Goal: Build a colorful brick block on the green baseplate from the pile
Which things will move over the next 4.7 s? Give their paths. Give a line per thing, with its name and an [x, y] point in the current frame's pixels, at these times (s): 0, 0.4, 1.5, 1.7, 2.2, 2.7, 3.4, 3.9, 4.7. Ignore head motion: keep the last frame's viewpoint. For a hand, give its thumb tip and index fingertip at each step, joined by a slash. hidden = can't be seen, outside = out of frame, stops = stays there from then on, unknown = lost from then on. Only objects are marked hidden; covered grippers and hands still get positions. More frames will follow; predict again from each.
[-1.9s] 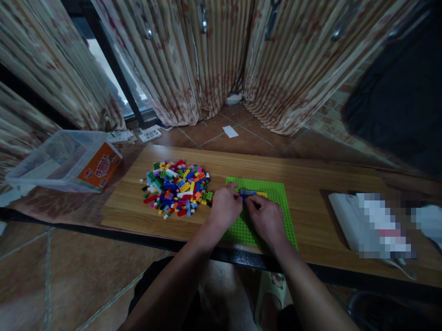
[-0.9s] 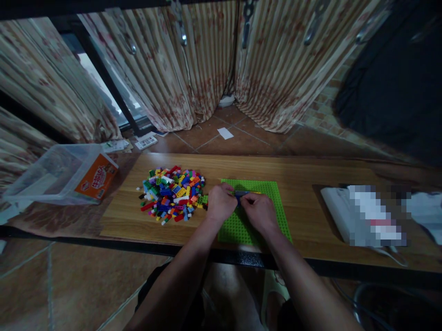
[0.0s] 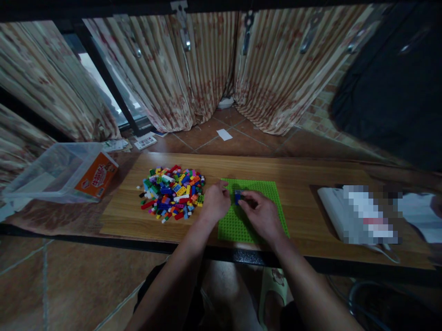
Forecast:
left hand: [227, 194]/[230, 186] [223, 191]/[227, 184] [227, 197]/[231, 190] [228, 198]/[232, 192] [232, 204]/[234, 193] [231, 201]/[234, 194] [243, 205]/[239, 190] [251, 212]/[242, 193] [254, 209]/[248, 192]
right hand: [242, 201]/[239, 195] [237, 203]/[237, 197] [238, 209]/[236, 199] [239, 210]/[236, 199] [249, 201]/[244, 197] [242, 201]/[239, 203] [261, 193]/[254, 190] [259, 203]/[252, 190] [258, 205]/[249, 193]

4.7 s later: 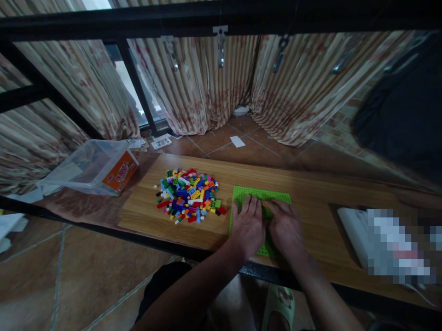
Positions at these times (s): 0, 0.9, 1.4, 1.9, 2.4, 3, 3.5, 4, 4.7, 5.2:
dark green brick: hidden hidden hidden hidden hidden hidden hidden hidden [222, 204] [250, 217]
left hand: [268, 221]/[261, 202] [267, 214]/[262, 196] [181, 189]/[180, 183] [177, 198]/[182, 190] [180, 195]/[181, 190] [209, 198]/[214, 199] [183, 190]/[184, 186] [167, 189]/[167, 181] [225, 211]/[226, 201] [249, 225]/[254, 213]
right hand: [271, 218]/[262, 204] [272, 218]/[264, 204] [273, 214]/[271, 205] [271, 212]/[269, 206] [279, 208]/[274, 203] [274, 207]/[269, 203] [269, 211]/[265, 206] [264, 214]/[261, 209] [271, 208]/[264, 205] [273, 211]/[264, 207]

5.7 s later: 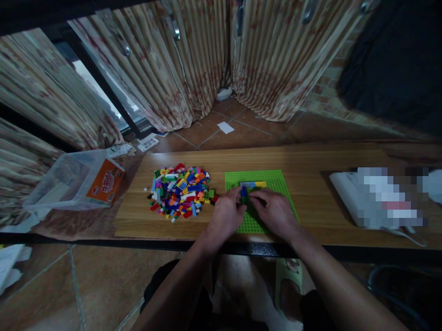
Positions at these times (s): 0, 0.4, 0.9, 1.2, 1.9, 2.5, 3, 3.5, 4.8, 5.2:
left hand: [243, 207]/[243, 189] [242, 203]/[243, 189] [241, 200]/[242, 187] [239, 200]/[242, 188] [237, 200]/[239, 190] [240, 206]/[243, 211] [239, 206]/[243, 210] [238, 203]/[241, 210] [225, 189]/[232, 189] [159, 194]/[152, 192]

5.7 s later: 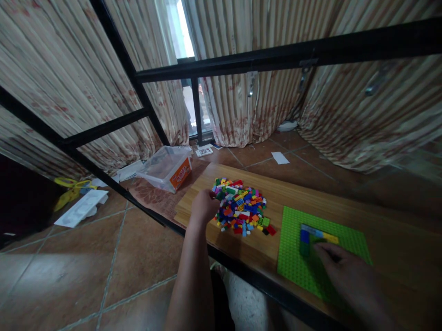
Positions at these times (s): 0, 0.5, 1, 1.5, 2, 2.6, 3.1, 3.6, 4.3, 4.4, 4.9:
dark green brick: [220, 196] [308, 241] [328, 250] [336, 244] [334, 239] [346, 248] [319, 251] [321, 252] [336, 244] stops
small light blue brick: hidden hidden hidden [338, 254] [332, 245] [301, 214] [300, 223] [300, 223] hidden hidden hidden
gray brick: hidden hidden hidden [321, 246] [316, 237] [288, 210] [289, 216] [288, 216] [294, 220] [296, 220] hidden
left hand: [216, 203]/[218, 199] [298, 239]/[303, 241] [329, 242]/[329, 255] [334, 238]/[332, 245] [343, 255]/[333, 250] [308, 215]/[303, 218] [301, 223]/[304, 223] [299, 223]/[303, 222] [307, 227]/[309, 226] [308, 227]/[311, 227] [323, 238]/[324, 236]
right hand: [315, 246]/[314, 250] [312, 251]/[306, 232] [329, 254]/[318, 246] [343, 246]/[331, 239] [342, 244]/[330, 233] [340, 252]/[341, 240] [321, 259]/[313, 251] [327, 258]/[318, 252] [331, 245]/[340, 243] [330, 243]/[339, 243] [343, 245]/[339, 245]

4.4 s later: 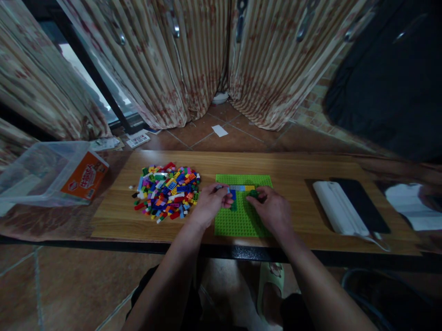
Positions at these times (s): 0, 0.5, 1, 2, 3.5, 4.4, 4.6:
left hand: [228, 190]/[231, 189] [238, 195]/[239, 193] [254, 205]/[254, 196] [255, 207]/[252, 191] [253, 213]/[252, 199] [255, 211]/[255, 202] [252, 197]/[256, 197]
right hand: [249, 196]/[255, 193] [256, 193]/[255, 194] [257, 192]/[255, 195] [259, 193]/[256, 196] [261, 196]/[257, 200] [260, 195]/[254, 200] [267, 191]/[262, 194]

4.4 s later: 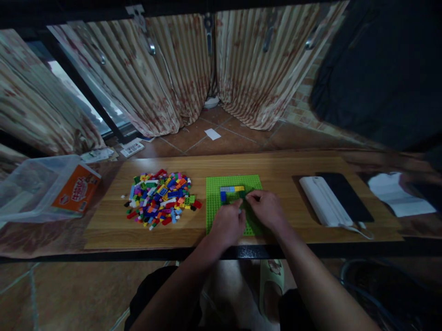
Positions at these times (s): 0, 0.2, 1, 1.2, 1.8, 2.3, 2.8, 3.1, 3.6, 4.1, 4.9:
small light blue brick: hidden [241, 207] [254, 201] [248, 202] [244, 201] [244, 201] [263, 199] [266, 199] [271, 199] [276, 200] [276, 200]
gray brick: hidden hidden hidden hidden hidden hidden [233, 202] [239, 202] [243, 202] [248, 204] [244, 205]
left hand: [244, 211]/[244, 202] [239, 197]/[244, 197] [222, 187]/[225, 191] [220, 186]/[222, 193] [233, 196]/[231, 205] [225, 194]/[227, 196] [236, 208]/[241, 196] [240, 207]/[245, 203] [244, 207]/[249, 203] [235, 207]/[240, 201] [238, 208]/[242, 195]
right hand: [249, 195]/[245, 200] [254, 190]/[250, 194] [252, 203]/[252, 202] [247, 206]/[245, 205] [248, 203]/[247, 201] [241, 204]/[244, 199] [266, 201]/[263, 200] [276, 199]/[275, 199] [247, 206]/[241, 206] [250, 210]/[253, 210] [248, 209]/[248, 209]

